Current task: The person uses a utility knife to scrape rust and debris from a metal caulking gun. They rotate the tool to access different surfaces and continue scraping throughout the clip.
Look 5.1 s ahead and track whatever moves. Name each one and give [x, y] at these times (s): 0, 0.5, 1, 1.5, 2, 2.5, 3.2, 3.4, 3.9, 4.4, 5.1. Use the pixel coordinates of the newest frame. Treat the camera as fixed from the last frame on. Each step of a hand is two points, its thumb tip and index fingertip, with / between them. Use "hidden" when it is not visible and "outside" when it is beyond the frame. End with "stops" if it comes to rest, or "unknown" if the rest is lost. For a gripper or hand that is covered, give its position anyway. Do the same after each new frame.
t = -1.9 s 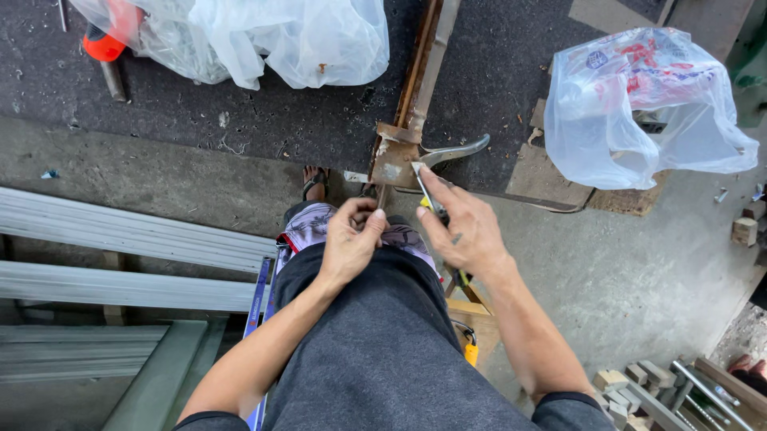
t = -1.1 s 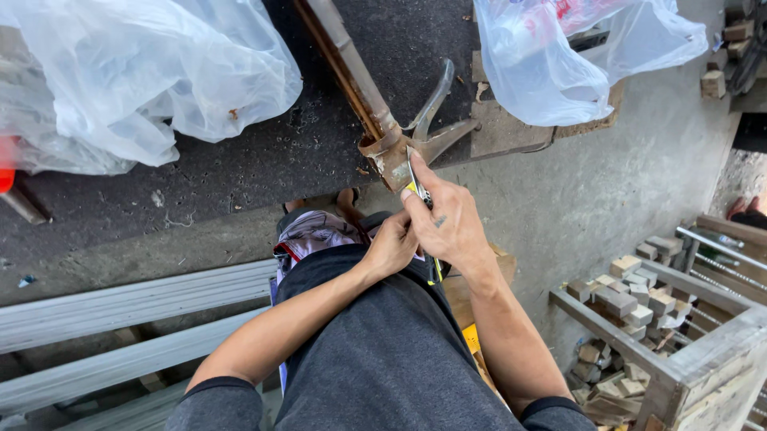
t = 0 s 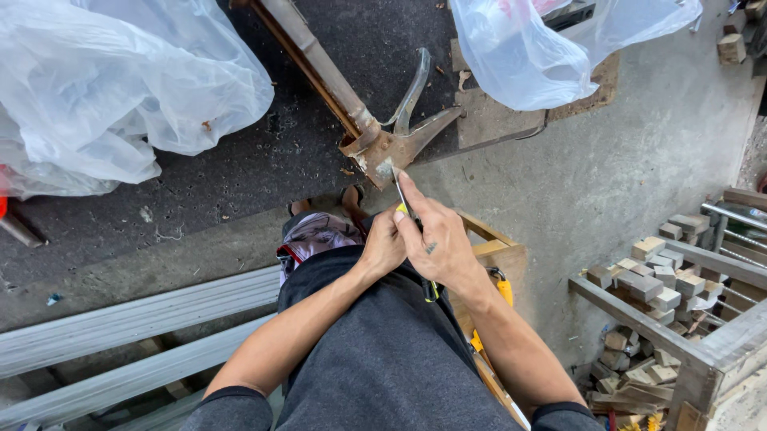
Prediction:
rusty metal caulking gun: [360, 129] [356, 125] [353, 123] [351, 120] [352, 117] [351, 117] [349, 116] [348, 117] stops
black and yellow utility knife: [413, 223] [428, 210] [431, 195] [425, 197] [436, 182] [421, 181] [420, 176] [420, 167] [419, 164] [418, 149] [420, 146]
left hand: [421, 211]/[420, 209] [415, 207]/[419, 220] [414, 203]/[417, 223] [412, 201]/[418, 214] [411, 199]/[420, 209] [412, 199]/[417, 214] [408, 200]/[415, 211] [408, 200]/[417, 208] [406, 198]/[415, 207] stops
right hand: [402, 205]/[406, 157] [423, 195]/[420, 150] [423, 183]/[423, 131] [413, 177]/[416, 130] [424, 167]/[432, 120] [400, 150]/[397, 100] [404, 150]/[404, 105] [408, 148]/[409, 103] [405, 140]/[409, 92] [411, 138]/[409, 96] [409, 139]/[408, 101]

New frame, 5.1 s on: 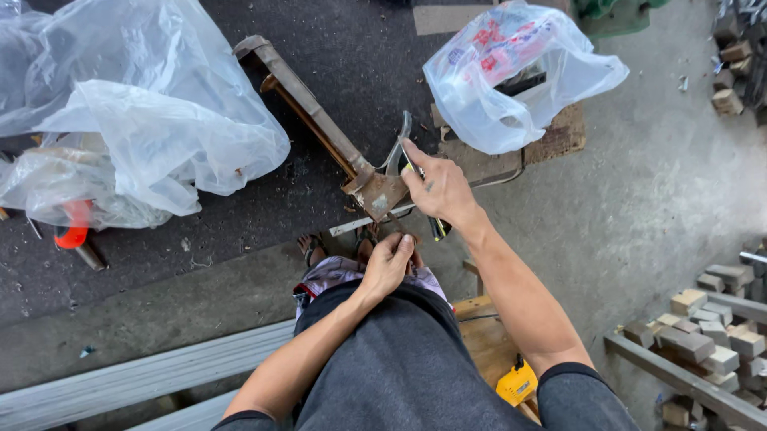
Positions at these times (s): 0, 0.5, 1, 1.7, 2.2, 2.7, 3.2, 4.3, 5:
rusty metal caulking gun: [356, 169] [356, 169] [355, 165] [349, 160] [346, 155] [339, 145] [336, 145] [331, 140] [329, 139]
black and yellow utility knife: [422, 188] [427, 203] [417, 243] [386, 233] [382, 220] [375, 211] [373, 216] [388, 207] [390, 210]
left hand: [413, 233]/[422, 242] [411, 233]/[422, 241] [410, 232]/[416, 245] [404, 233]/[407, 251] [396, 224]/[400, 243] [351, 230]/[363, 245] [359, 227]/[373, 242] [319, 161]/[316, 163] [263, 286]/[251, 251]
right hand: [411, 182]/[409, 153] [408, 193]/[401, 159] [398, 233]/[383, 196] [371, 226]/[355, 190] [366, 217]/[348, 183] [353, 208]/[337, 175] [351, 207]/[342, 172] [370, 201]/[372, 159] [371, 206]/[374, 165]

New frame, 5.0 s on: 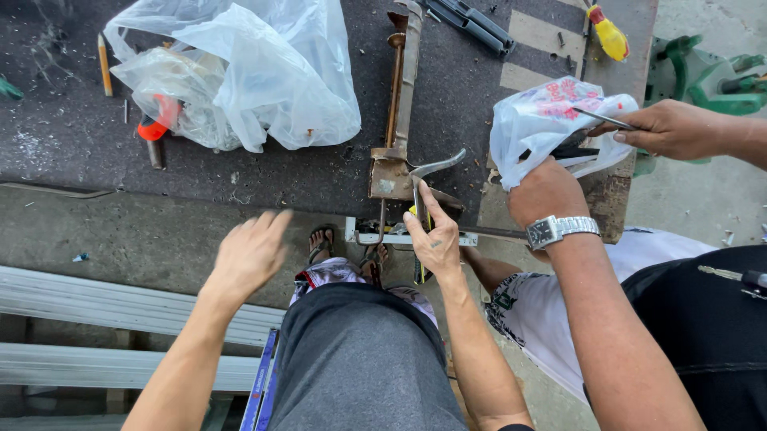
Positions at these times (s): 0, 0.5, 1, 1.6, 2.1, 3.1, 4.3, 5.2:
rusty metal caulking gun: [394, 141] [393, 148] [360, 151] [365, 191] [382, 204] [389, 230] [388, 240] [390, 244]
black and yellow utility knife: [422, 224] [441, 280] [452, 312] [446, 291] [432, 280] [428, 301] [445, 296] [449, 299]
left hand: [283, 245]/[288, 210] [389, 113]/[418, 108] [350, 137]/[350, 109] [339, 244]/[328, 208] [367, 246]/[359, 201] [361, 254]/[371, 218] [361, 251]/[370, 236] [364, 251]/[374, 231]
right hand: [406, 214]/[423, 178] [427, 270]/[443, 238] [441, 298]/[462, 272] [436, 280]/[451, 249] [425, 255]/[426, 223] [417, 275]/[412, 246] [432, 269]/[420, 246] [435, 269]/[421, 247]

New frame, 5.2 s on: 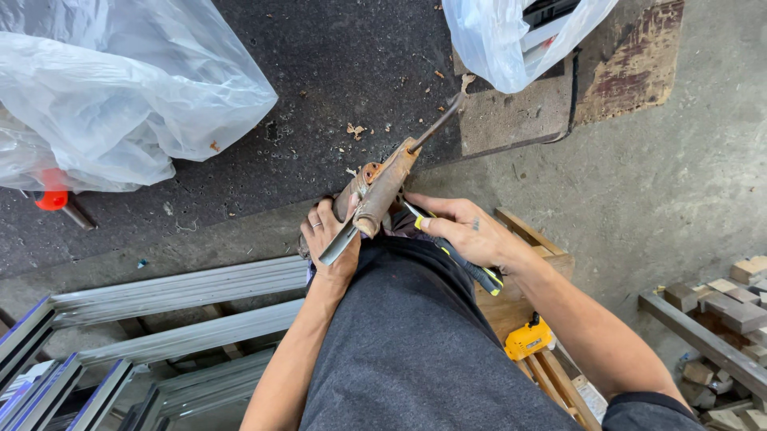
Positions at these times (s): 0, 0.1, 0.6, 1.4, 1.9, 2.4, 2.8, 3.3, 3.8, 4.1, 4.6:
black and yellow utility knife: [449, 247] [448, 242] [450, 242] [452, 245] [444, 236] [438, 243] [436, 245] [436, 244] [429, 245] [440, 236] [431, 234]
right hand: [424, 222]/[406, 195] [424, 221]/[405, 194] [425, 218]/[409, 192] [424, 221]/[404, 196] [418, 220]/[401, 186] [418, 222]/[406, 187] [412, 219]/[402, 183] [415, 224]/[404, 188] [418, 228]/[407, 202] [423, 212]/[406, 181] [414, 209]/[405, 179]

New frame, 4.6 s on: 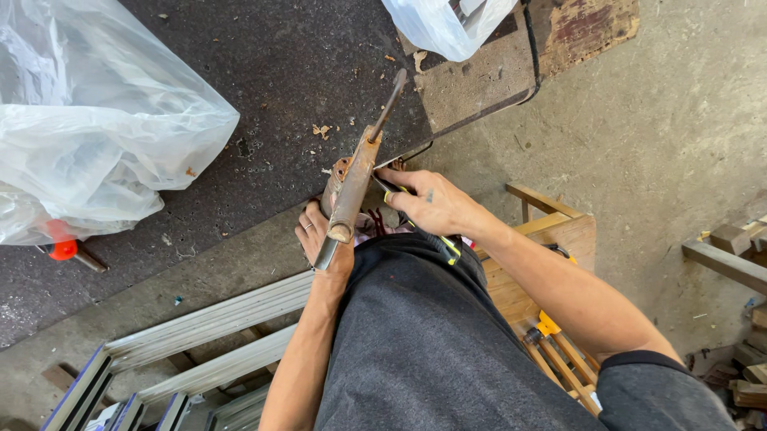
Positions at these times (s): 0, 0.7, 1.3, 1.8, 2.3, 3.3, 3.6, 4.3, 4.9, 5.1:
black and yellow utility knife: [417, 217] [428, 227] [435, 226] [423, 224] [415, 209] [407, 226] [415, 223] [421, 222] [430, 222] [423, 227]
right hand: [394, 195]/[383, 168] [401, 206]/[379, 176] [410, 204]/[388, 176] [402, 209]/[385, 178] [384, 192]/[372, 161] [388, 206]/[378, 175] [392, 204]/[378, 175] [397, 203]/[381, 174] stops

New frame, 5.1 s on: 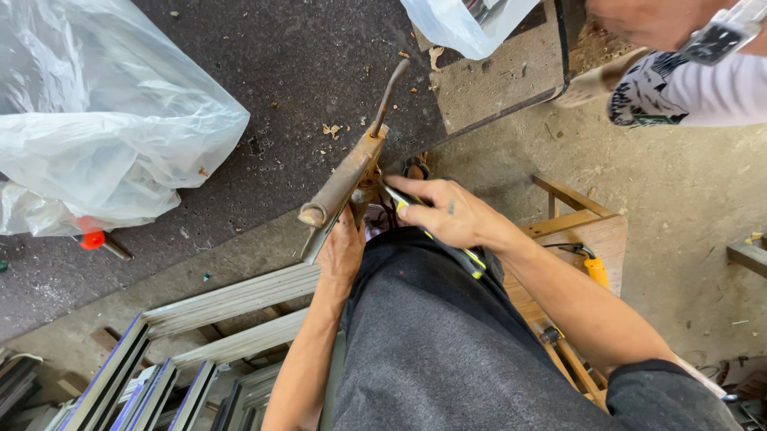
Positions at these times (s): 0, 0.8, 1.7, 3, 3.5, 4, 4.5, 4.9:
rusty metal caulking gun: [354, 182] [357, 175] [349, 172] [330, 167] [327, 168] [325, 177] [281, 231] [212, 315]
black and yellow utility knife: [433, 230] [431, 225] [429, 234] [388, 226] [376, 234] [391, 235] [375, 241] [337, 270]
left hand: [361, 216]/[341, 192] [361, 222]/[335, 185] [353, 223]/[322, 184] [344, 221]/[305, 170] [341, 223]/[306, 170] [322, 244]/[305, 176] [296, 309]/[283, 234] [247, 370]/[221, 323]
right hand: [408, 212]/[392, 180] [402, 201]/[384, 168] [405, 215]/[382, 178] [371, 198]/[362, 160] [363, 204]/[358, 165] [380, 211]/[384, 160] [356, 240]/[332, 187] [323, 277]/[283, 235]

